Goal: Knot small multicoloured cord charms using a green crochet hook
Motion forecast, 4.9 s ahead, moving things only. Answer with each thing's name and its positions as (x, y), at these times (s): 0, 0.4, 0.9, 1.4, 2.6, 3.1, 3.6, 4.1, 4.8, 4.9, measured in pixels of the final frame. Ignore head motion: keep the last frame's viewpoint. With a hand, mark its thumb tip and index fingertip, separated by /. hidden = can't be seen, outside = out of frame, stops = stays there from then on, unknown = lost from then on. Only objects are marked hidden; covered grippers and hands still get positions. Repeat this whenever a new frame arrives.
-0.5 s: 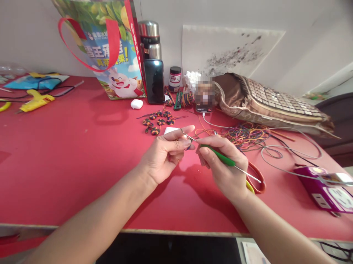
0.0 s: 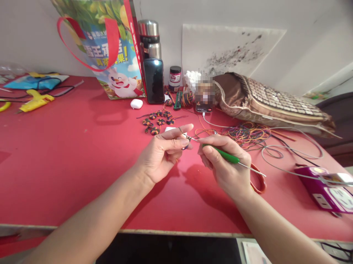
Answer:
green crochet hook: (227, 156) (232, 156) (242, 156) (242, 156) (230, 148) (225, 147) (223, 148) (219, 148) (222, 148) (224, 146)
small multicoloured cord charm: (189, 140) (186, 142) (186, 155) (187, 164) (189, 135) (188, 137) (190, 139) (189, 140) (193, 141) (195, 141)
left hand: (191, 141)/(192, 128) (187, 144)/(193, 129) (184, 158)/(199, 146) (183, 165)/(200, 158) (195, 139)/(194, 130) (192, 128)/(197, 135) (197, 137)/(192, 133) (197, 142)/(193, 131) (200, 142)/(198, 131) (200, 142)/(199, 132)
right hand: (203, 148)/(199, 142) (206, 150)/(203, 145) (216, 155)/(212, 154) (221, 160)/(215, 159) (212, 139)/(207, 139) (211, 139)/(206, 140) (208, 140)/(203, 139) (204, 140)/(201, 140) (207, 138)/(201, 139) (207, 137)/(202, 139)

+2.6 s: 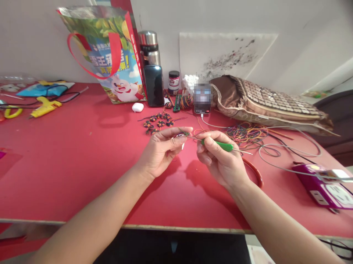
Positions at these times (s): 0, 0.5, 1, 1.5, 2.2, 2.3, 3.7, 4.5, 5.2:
green crochet hook: (222, 145) (218, 145) (216, 146) (213, 146) (215, 146) (217, 144) (222, 143) (218, 138) (220, 141)
small multicoloured cord charm: (185, 135) (184, 137) (186, 138) (186, 140) (189, 140) (191, 140) (195, 141) (190, 140) (187, 146)
left hand: (191, 138)/(190, 130) (186, 128)/(193, 135) (192, 136)/(188, 133) (193, 141)/(189, 131) (195, 141)/(194, 131) (195, 141)/(195, 132) (200, 140)/(197, 135) (199, 143)/(194, 132) (193, 149)/(197, 141)
right hand: (205, 138)/(201, 138) (205, 138)/(201, 139) (202, 139)/(198, 138) (199, 139)/(197, 139) (201, 137)/(197, 138) (201, 136)/(197, 139) (206, 132)/(200, 139) (204, 131)/(199, 141) (202, 135)/(202, 145)

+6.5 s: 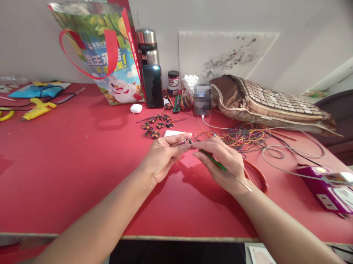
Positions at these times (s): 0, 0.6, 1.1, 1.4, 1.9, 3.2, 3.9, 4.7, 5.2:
green crochet hook: (216, 162) (225, 156) (227, 150) (223, 147) (224, 149) (223, 155) (224, 154) (218, 167) (208, 161)
small multicoloured cord charm: (188, 142) (187, 145) (192, 151) (192, 142) (193, 139) (192, 148) (193, 144) (192, 146) (188, 141)
left hand: (201, 144)/(193, 136) (200, 147)/(194, 138) (203, 154)/(201, 146) (202, 147)/(199, 139) (194, 130)/(196, 141) (202, 144)/(194, 142) (201, 146)/(194, 128) (202, 146)/(197, 127) (197, 140)/(190, 123)
right hand: (195, 154)/(190, 148) (200, 147)/(197, 151) (206, 144)/(202, 152) (208, 136)/(200, 139) (206, 140)/(198, 140) (200, 150)/(193, 144) (202, 147)/(197, 143) (196, 155)/(192, 147) (195, 153)/(186, 141)

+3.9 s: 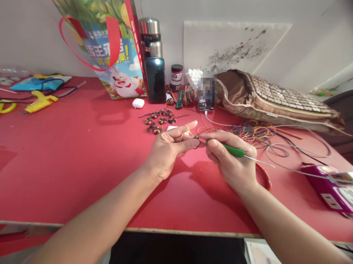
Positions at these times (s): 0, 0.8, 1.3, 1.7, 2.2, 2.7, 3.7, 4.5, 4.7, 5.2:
green crochet hook: (229, 150) (223, 163) (212, 156) (212, 152) (218, 148) (219, 147) (230, 147) (220, 141) (219, 140) (222, 140)
small multicoloured cord charm: (196, 139) (196, 141) (192, 136) (191, 137) (188, 136) (186, 135) (182, 145) (190, 141) (190, 140) (191, 143)
left hand: (206, 141)/(198, 123) (207, 141)/(201, 122) (202, 135)/(194, 118) (199, 138)/(194, 118) (195, 139)/(193, 118) (194, 136)/(191, 118) (186, 148)/(195, 130) (197, 145)/(199, 126) (197, 145)/(198, 125) (199, 147)/(201, 133)
right hand: (206, 142)/(201, 138) (200, 151)/(196, 142) (199, 148)/(189, 135) (198, 150)/(191, 136) (206, 145)/(197, 136) (207, 144)/(199, 134) (215, 144)/(208, 141) (214, 137)/(205, 134) (214, 134)/(204, 132) (214, 133)/(206, 140)

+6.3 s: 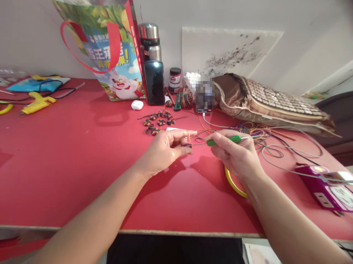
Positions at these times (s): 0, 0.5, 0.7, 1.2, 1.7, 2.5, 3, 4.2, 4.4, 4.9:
green crochet hook: (224, 141) (217, 140) (216, 140) (223, 141) (224, 144) (211, 168) (223, 153) (220, 139) (220, 139) (219, 147)
small multicoloured cord charm: (188, 146) (188, 143) (189, 144) (190, 149) (188, 146) (191, 139) (188, 140) (192, 137) (192, 135) (192, 138)
left hand: (198, 151)/(199, 140) (196, 149)/(200, 131) (195, 149)/(199, 131) (200, 154)/(206, 139) (195, 150)/(200, 136) (200, 140)/(195, 125) (199, 144)/(198, 134) (200, 141)/(197, 128) (199, 140)/(197, 130) (201, 141)/(194, 126)
right hand: (212, 133)/(208, 141) (211, 130)/(202, 136) (212, 131)/(201, 135) (214, 133)/(208, 141) (210, 137)/(204, 144) (196, 154)/(188, 139) (208, 148)/(196, 145) (214, 133)/(205, 130) (213, 133)/(204, 131) (207, 143)/(197, 135)

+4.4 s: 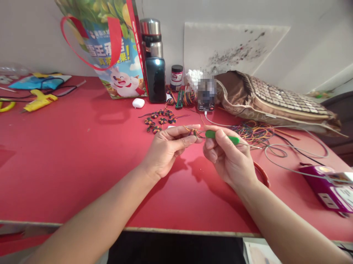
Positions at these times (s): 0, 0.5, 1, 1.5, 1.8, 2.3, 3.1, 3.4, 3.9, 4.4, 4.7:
green crochet hook: (222, 137) (222, 146) (220, 144) (224, 142) (225, 142) (235, 142) (223, 140) (229, 140) (228, 144) stops
small multicoloured cord charm: (194, 133) (194, 136) (192, 136) (188, 136) (186, 135) (187, 146) (191, 144) (192, 149) (192, 153) (193, 150) (192, 149)
left hand: (202, 138)/(199, 128) (203, 139)/(195, 124) (199, 142)/(196, 125) (195, 141)/(193, 124) (192, 141)/(190, 126) (190, 153)/(197, 140) (198, 151)/(204, 135) (201, 158)/(208, 143) (199, 161)/(208, 147) (202, 157)/(207, 140) (201, 156)/(205, 142)
right hand: (216, 131)/(206, 129) (209, 141)/(199, 133) (210, 142)/(201, 131) (214, 138)/(204, 131) (214, 138)/(205, 131) (223, 135)/(215, 139) (216, 134)/(205, 135) (220, 131)/(209, 140) (215, 138)/(210, 145) stops

